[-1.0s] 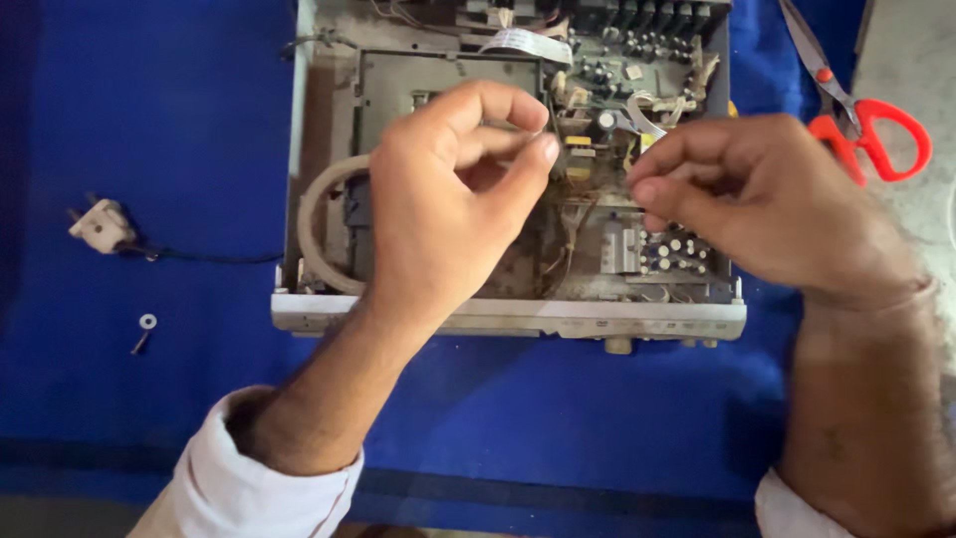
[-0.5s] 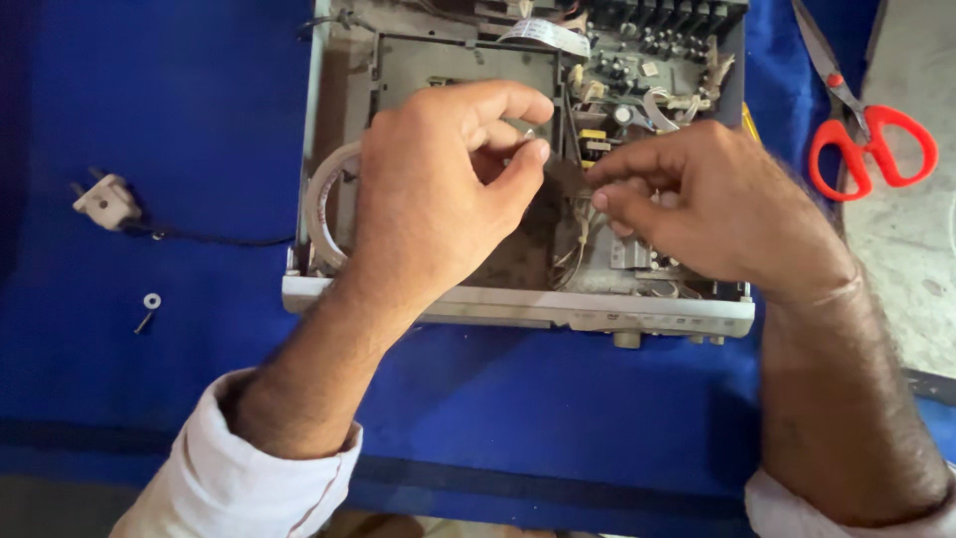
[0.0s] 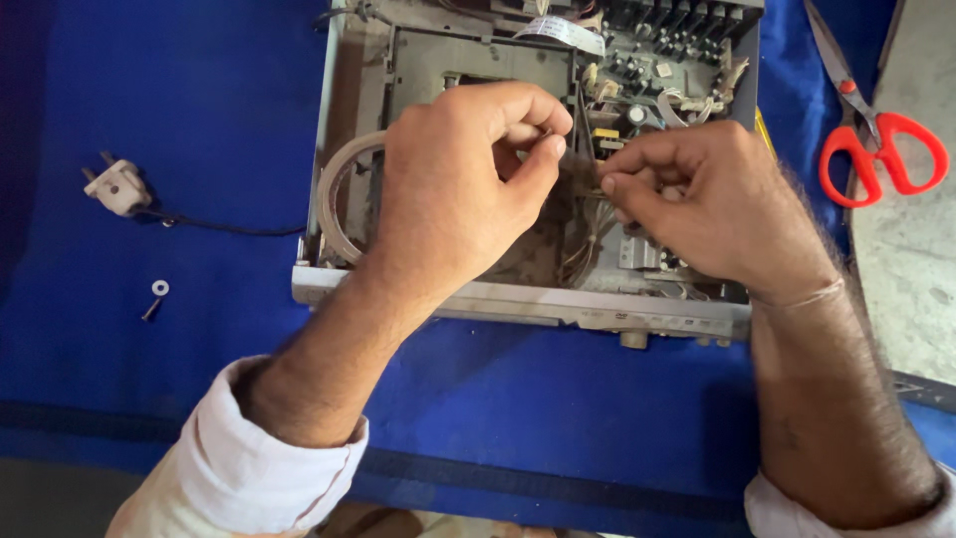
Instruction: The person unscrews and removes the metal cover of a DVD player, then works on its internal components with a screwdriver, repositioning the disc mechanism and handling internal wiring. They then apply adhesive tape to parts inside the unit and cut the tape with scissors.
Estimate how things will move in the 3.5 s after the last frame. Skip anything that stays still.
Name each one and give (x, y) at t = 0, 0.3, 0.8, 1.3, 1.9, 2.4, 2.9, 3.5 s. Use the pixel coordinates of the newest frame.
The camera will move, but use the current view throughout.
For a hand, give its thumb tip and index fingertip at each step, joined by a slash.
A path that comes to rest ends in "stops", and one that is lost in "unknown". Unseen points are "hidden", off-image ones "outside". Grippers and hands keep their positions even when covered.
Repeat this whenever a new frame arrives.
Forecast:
strip of clear adhesive tape: (584, 161) (588, 160) (609, 163) (669, 181) (673, 187) (672, 177) (677, 137) (681, 129)
bundle of thin wires: (592, 212) (592, 212) (592, 212) (618, 204) stops
left hand: (559, 142)/(559, 125) (561, 145)/(558, 127) (563, 146)/(564, 133) (604, 200)/(608, 189) (585, 209)/(578, 192) (578, 214)/(579, 191) (594, 183)/(609, 156) (593, 183)/(596, 149)
right hand: (613, 187)/(607, 179) (621, 180)/(613, 175) (652, 176)/(646, 173) (724, 195)/(702, 176) (706, 199)/(712, 185) (707, 187)/(712, 169) (696, 150)/(709, 127) (687, 145)/(725, 139)

